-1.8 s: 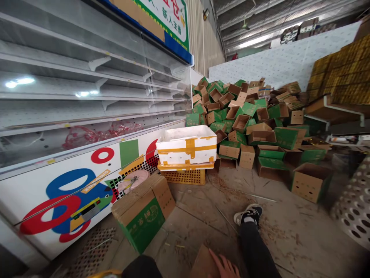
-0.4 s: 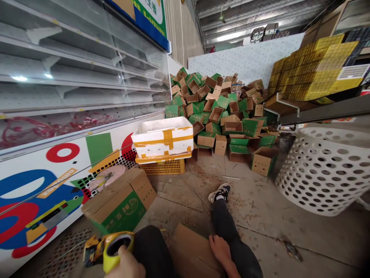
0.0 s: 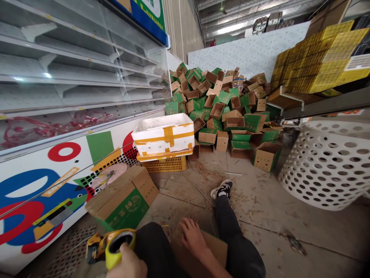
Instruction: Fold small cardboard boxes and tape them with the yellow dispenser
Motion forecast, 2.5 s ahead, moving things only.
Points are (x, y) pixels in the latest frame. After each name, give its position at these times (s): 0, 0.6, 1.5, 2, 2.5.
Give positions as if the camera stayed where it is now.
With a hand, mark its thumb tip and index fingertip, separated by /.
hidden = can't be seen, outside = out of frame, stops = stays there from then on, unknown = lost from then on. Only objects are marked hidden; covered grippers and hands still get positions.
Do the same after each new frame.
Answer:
small brown and green cardboard box: (199, 252) (196, 246) (195, 247) (194, 258) (192, 259)
right hand: (186, 237)/(180, 226) (178, 213)/(181, 214) (198, 210)/(199, 217) (177, 233)/(179, 231) (179, 238)/(181, 238)

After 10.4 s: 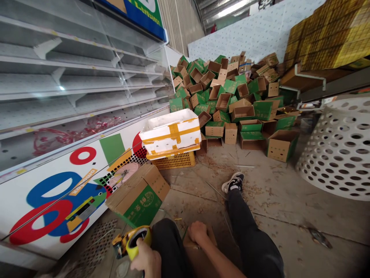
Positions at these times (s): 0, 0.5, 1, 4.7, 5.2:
right hand: (192, 228)/(193, 231) (191, 228)/(192, 227) (192, 225)/(191, 225) (189, 230)/(191, 225) (191, 222)/(188, 224)

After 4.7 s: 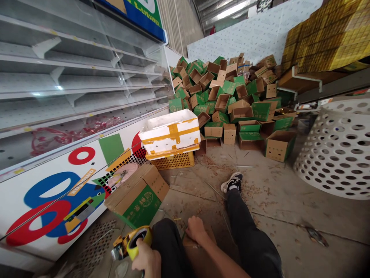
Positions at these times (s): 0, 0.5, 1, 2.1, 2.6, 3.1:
right hand: (188, 229)/(190, 225) (191, 222)/(187, 224) (192, 222)/(188, 224) (190, 223)/(188, 225) (192, 223)/(189, 226) (193, 227)/(190, 228)

